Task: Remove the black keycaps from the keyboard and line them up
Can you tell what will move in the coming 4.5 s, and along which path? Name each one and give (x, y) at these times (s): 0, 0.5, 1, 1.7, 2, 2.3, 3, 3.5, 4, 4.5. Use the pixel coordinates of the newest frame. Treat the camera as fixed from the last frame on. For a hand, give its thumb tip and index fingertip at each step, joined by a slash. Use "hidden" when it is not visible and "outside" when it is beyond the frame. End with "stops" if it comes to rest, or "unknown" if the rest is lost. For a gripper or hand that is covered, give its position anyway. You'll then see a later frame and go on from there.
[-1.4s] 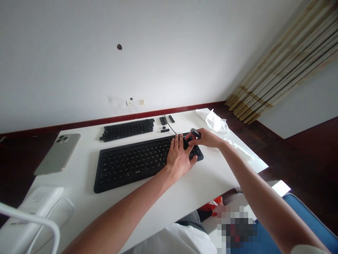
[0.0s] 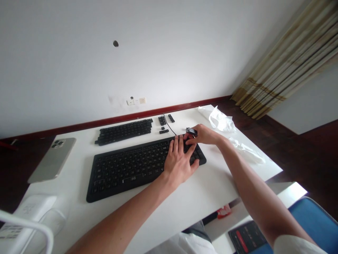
black keycap puller with brush end: (192, 131) (195, 116) (178, 109) (176, 109) (176, 108) (180, 105) (184, 118) (185, 110) (184, 109) (182, 107)
black keycap: hidden (187, 123) (176, 113) (173, 114) stops
black keycap: hidden (188, 129) (188, 129) (188, 129) (188, 129) (188, 129) (188, 127) (183, 118) (183, 118) (180, 115)
right hand: (186, 144)/(186, 140) (187, 123)/(188, 122) (176, 115)/(176, 113) (174, 116)/(172, 113) (174, 116)/(172, 113) (178, 114)/(176, 111) (188, 131)/(189, 128) (182, 118)/(186, 119) (185, 121)/(181, 117) (180, 116)/(179, 114)

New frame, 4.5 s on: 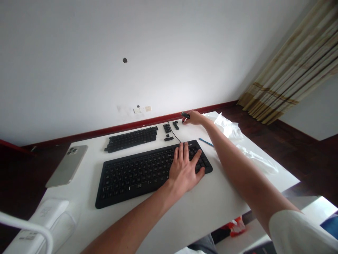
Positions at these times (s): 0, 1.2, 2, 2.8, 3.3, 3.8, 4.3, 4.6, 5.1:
black keycap puller with brush end: (186, 115) (183, 115) (183, 115) (182, 115) (181, 115) (188, 103) (216, 121) (208, 125) (204, 125)
right hand: (184, 123)/(183, 122) (181, 123)/(179, 120) (180, 123)/(178, 120) (179, 123)/(177, 120) (179, 123)/(177, 120) (180, 109)/(182, 108) (207, 115)/(214, 128) (197, 123)/(205, 133) (194, 126)/(203, 135)

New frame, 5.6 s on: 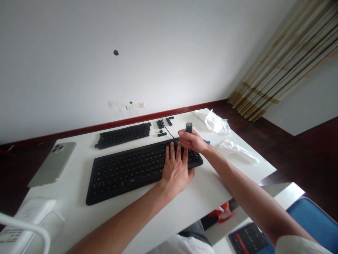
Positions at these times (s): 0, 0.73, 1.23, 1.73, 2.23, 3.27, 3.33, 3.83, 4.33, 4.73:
black keycap puller with brush end: (189, 128) (191, 125) (176, 128) (184, 134) (191, 139) (189, 139) (190, 140) (182, 120) (181, 122) (178, 121)
left hand: (194, 167)/(185, 147) (194, 167)/(186, 146) (193, 168)/(184, 147) (194, 168)/(184, 146) (194, 169)/(195, 151) stops
right hand: (179, 132)/(189, 139) (185, 128)/(191, 136) (166, 132)/(180, 139) unknown

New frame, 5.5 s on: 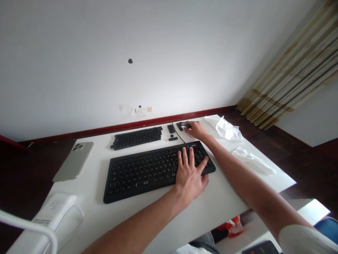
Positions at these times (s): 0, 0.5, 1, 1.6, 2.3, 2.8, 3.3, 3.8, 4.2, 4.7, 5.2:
black keycap puller with brush end: (187, 126) (222, 123) (219, 128) (218, 127) (216, 126) (213, 126) (205, 136) (211, 132) (198, 134) (191, 134) (210, 125)
right hand: (186, 128)/(185, 126) (211, 120)/(217, 130) (207, 124)/(214, 135) (206, 125)/(213, 135) (205, 125)/(213, 135) (202, 127)/(210, 136) (195, 140)/(206, 147) (205, 134)/(210, 140) (190, 137)/(202, 145) (181, 138)/(193, 146) (196, 126)/(205, 135)

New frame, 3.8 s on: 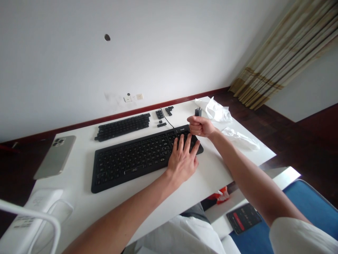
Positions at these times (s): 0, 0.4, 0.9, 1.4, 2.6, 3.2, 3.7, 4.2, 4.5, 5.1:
black keycap puller with brush end: (198, 114) (184, 117) (177, 117) (196, 106) (183, 108) (183, 110) (180, 108) (179, 109) (180, 109) (182, 108)
left hand: (196, 156)/(199, 141) (196, 157)/(198, 140) (196, 157)/(197, 141) (196, 157)/(198, 140) (198, 159)/(203, 146) stops
right hand: (191, 116)/(198, 123) (176, 121)/(189, 128) (167, 123)/(180, 130) (181, 109)/(192, 117) (179, 111)/(179, 110) (180, 112)/(180, 111) (175, 112)/(177, 110) (177, 112)/(177, 111) (176, 113)/(176, 110) (178, 112)/(179, 110)

